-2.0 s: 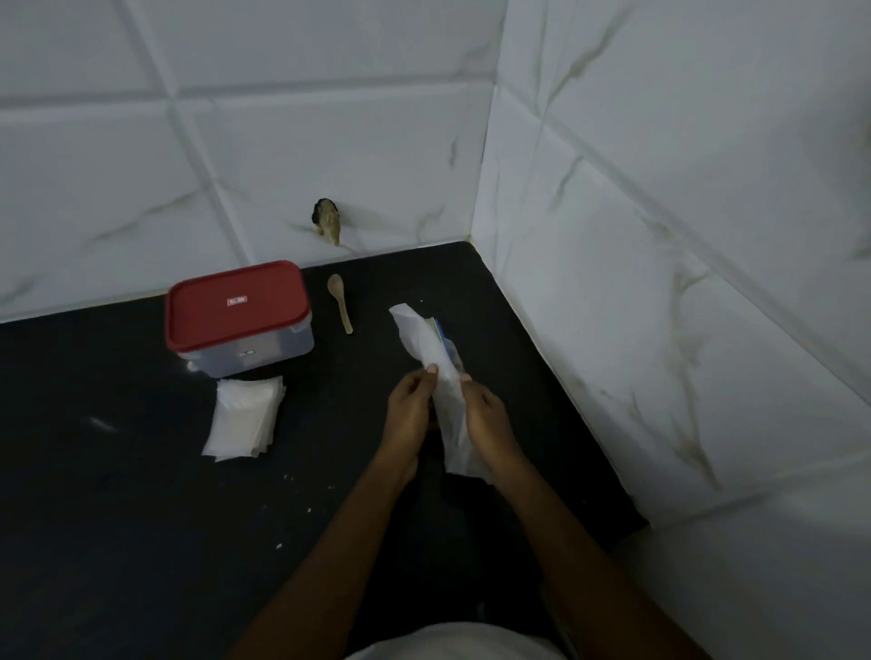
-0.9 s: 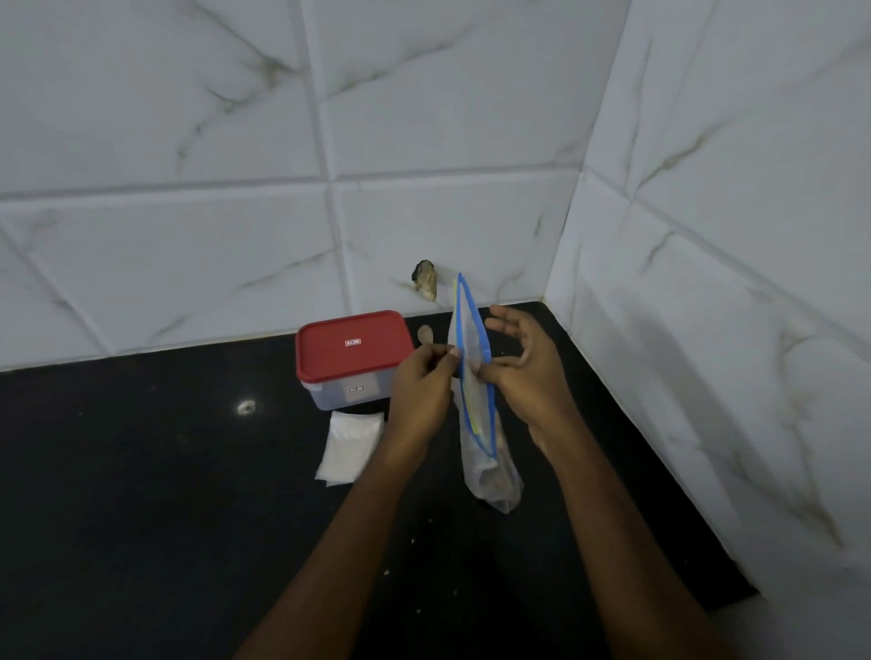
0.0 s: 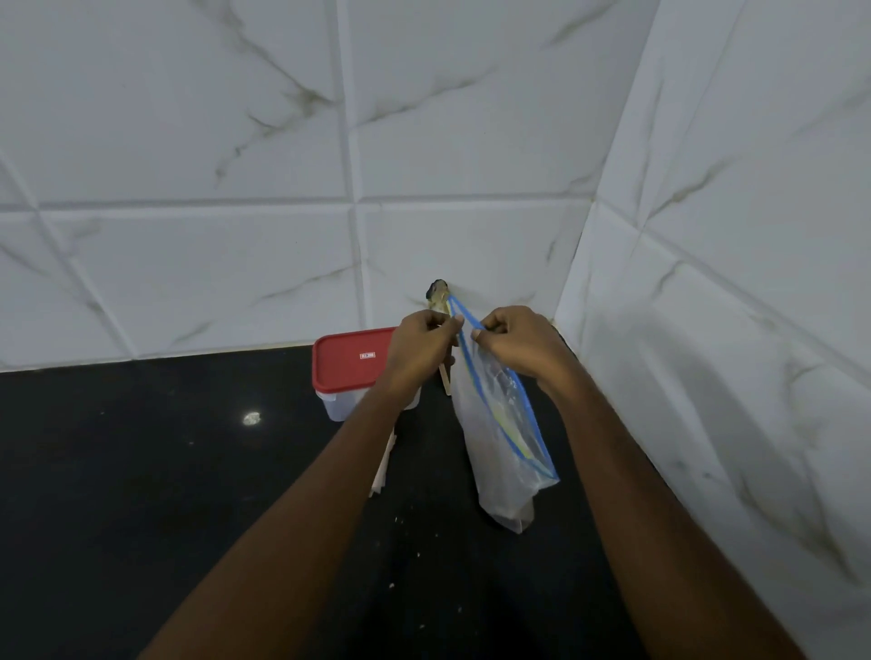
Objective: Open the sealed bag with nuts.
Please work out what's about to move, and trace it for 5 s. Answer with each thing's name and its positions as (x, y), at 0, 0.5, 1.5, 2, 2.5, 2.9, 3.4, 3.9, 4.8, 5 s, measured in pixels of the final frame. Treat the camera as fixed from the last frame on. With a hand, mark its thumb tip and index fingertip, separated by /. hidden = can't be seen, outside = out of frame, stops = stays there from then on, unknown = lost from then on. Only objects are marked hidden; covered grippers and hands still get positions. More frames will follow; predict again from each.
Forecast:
clear zip bag of nuts: (498, 422) (489, 416) (466, 408) (474, 406) (475, 397) (470, 402) (458, 397) (466, 390) (465, 406) (458, 406)
left hand: (457, 315)/(455, 334) (463, 333)/(448, 311) (451, 309)/(451, 327) (452, 344)/(451, 332) (452, 347)/(454, 341) (469, 411)/(468, 412) (450, 394)/(455, 387) (442, 391)/(449, 382) (435, 384)/(455, 397) (423, 342)/(439, 357)
right hand: (474, 328)/(479, 341) (473, 317)/(477, 294) (479, 334)/(476, 339) (481, 336)/(478, 340) (493, 354)/(475, 353) (482, 409)/(481, 420) (492, 416)/(495, 428) (515, 410)/(507, 407) (486, 376)/(472, 386) (476, 369)/(458, 386)

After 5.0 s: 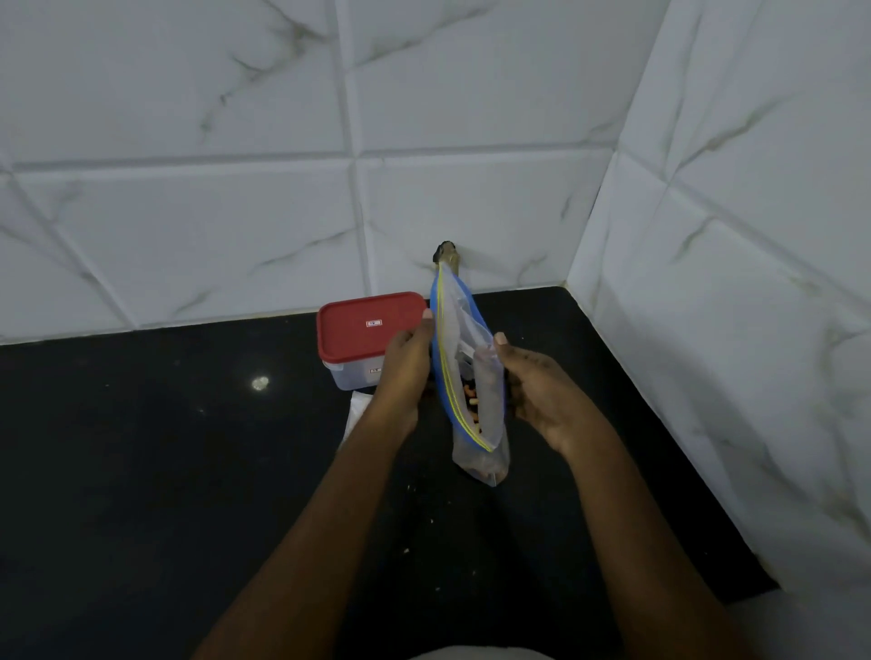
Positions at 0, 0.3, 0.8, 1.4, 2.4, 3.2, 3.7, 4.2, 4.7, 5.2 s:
clear zip bag of nuts: (471, 377) (473, 374) (462, 374) (466, 378) (482, 383) (474, 387) (466, 385) (486, 388) stops
left hand: (434, 311)/(450, 326) (447, 312)/(462, 323) (455, 289)/(464, 301) (448, 311)/(448, 291) (481, 281)/(476, 302) (465, 303)/(468, 290) (454, 331)/(450, 337) (475, 346)/(476, 346) (466, 370)/(450, 356) (482, 418)/(467, 350)
right hand: (490, 339)/(471, 356) (487, 313)/(473, 323) (476, 304)/(477, 305) (487, 296)/(499, 293) (505, 283)/(505, 291) (508, 321)/(503, 325) (498, 345)/(499, 350) (516, 351)/(503, 349) (508, 374)/(501, 369) (511, 399)/(505, 395)

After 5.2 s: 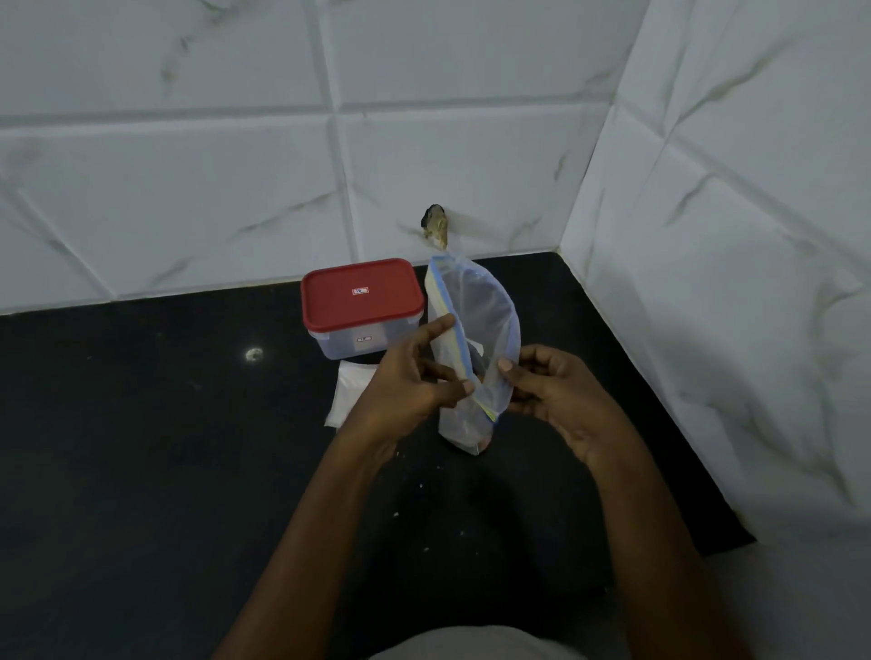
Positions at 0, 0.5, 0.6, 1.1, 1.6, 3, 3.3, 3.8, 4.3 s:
clear zip bag of nuts: (475, 351) (467, 351) (468, 352) (459, 364) (458, 363) (455, 371) (461, 370) (460, 362) (468, 362)
left hand: (468, 385)/(453, 318) (450, 363)/(421, 321) (442, 360)/(438, 326) (450, 342)/(433, 327) (435, 304)/(436, 310) (451, 269)/(459, 297) (442, 293)/(450, 285) (434, 326)/(432, 318) (449, 328)/(439, 311)
right hand: (498, 366)/(492, 363) (517, 366)/(507, 351) (512, 368)/(496, 356) (507, 344)/(479, 347) (486, 313)/(483, 314) (479, 284)/(471, 302) (500, 308)/(495, 312) (500, 347)/(502, 342) (486, 348)/(487, 344)

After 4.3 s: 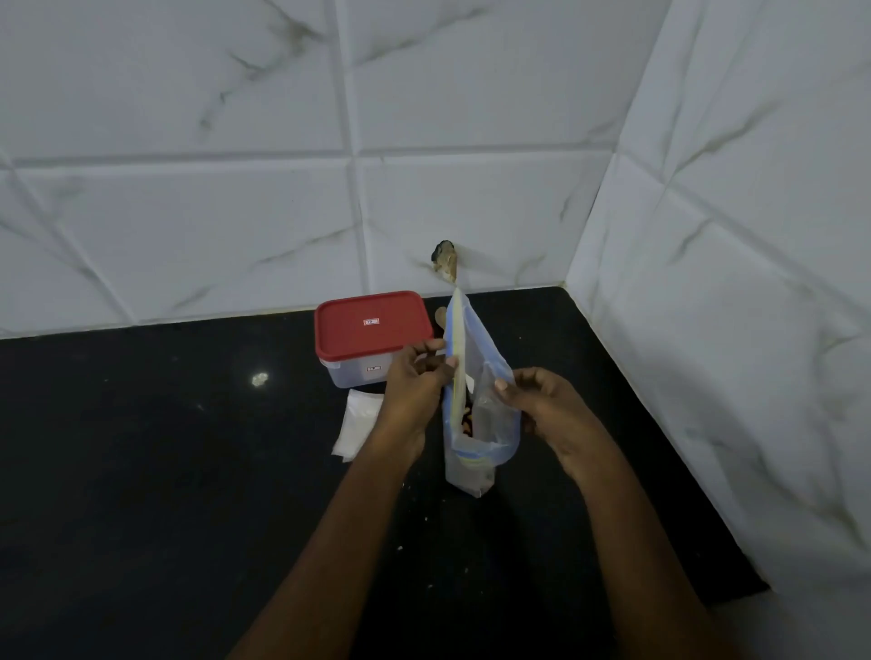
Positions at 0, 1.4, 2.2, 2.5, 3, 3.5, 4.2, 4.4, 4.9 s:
clear zip bag of nuts: (475, 397) (475, 398) (464, 398) (466, 412) (466, 418) (459, 415) stops
left hand: (457, 364)/(447, 347) (438, 403)/(438, 390) (433, 392)/(443, 377) (436, 379)/(435, 375) (450, 394)/(451, 414) (450, 356)/(447, 343) (458, 321)/(452, 320) (453, 322)/(458, 333) (437, 336)/(444, 339)
right hand: (492, 384)/(493, 380) (524, 405)/(521, 392) (511, 404)/(491, 397) (504, 404)/(482, 404) (480, 382)/(483, 381) (462, 356)/(473, 347) (480, 325)/(482, 324) (470, 326)/(474, 329) (485, 344)/(487, 347)

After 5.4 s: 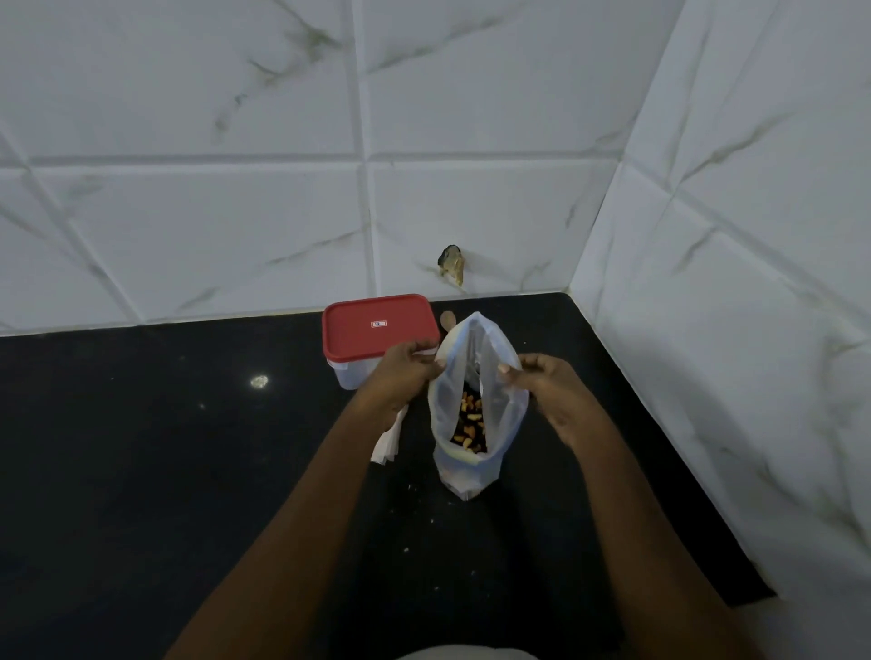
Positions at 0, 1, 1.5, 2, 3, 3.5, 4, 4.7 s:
clear zip bag of nuts: (475, 406) (480, 408) (483, 393) (475, 394) (467, 402) (459, 406) (464, 408) (516, 388)
left hand: (445, 363)/(440, 350) (468, 398)/(469, 395) (475, 389)/(459, 349) (464, 413)/(453, 361) (450, 386)/(433, 362) (453, 362)/(440, 357) (457, 350)/(450, 342) (520, 324)/(514, 338)
right hand: (496, 370)/(500, 367) (502, 389)/(493, 387) (510, 393)/(500, 392) (505, 399)/(497, 394) (493, 379)/(506, 374) (484, 370)/(499, 349) (491, 348)/(496, 338) (550, 322)/(543, 323)

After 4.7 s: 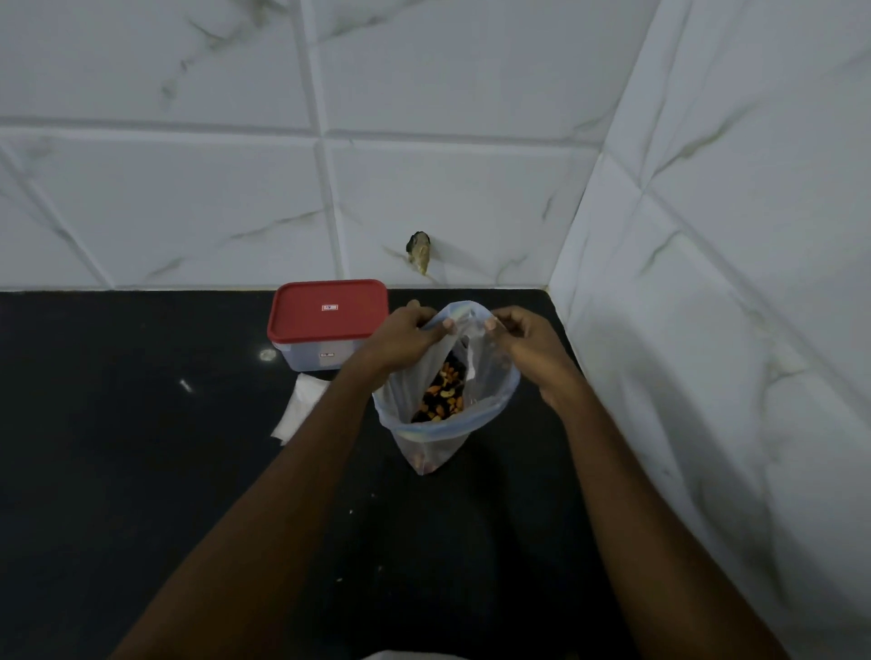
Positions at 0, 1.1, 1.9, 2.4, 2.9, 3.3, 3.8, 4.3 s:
clear zip bag of nuts: (445, 386) (433, 402) (436, 401) (438, 401) (423, 403) (421, 405) (407, 407) (417, 416)
left hand: (454, 320)/(450, 334) (432, 322)/(425, 329) (407, 380)/(408, 370) (414, 396)/(412, 375) (403, 410)/(412, 404) (394, 403)/(396, 384) (382, 391)/(397, 389) (405, 389)/(404, 409)
right hand: (489, 321)/(483, 321) (473, 343)/(475, 354) (467, 394)/(473, 399) (465, 400)/(464, 397) (454, 417)/(448, 416) (474, 407)/(466, 399) (462, 410)/(448, 409) (440, 399)/(443, 396)

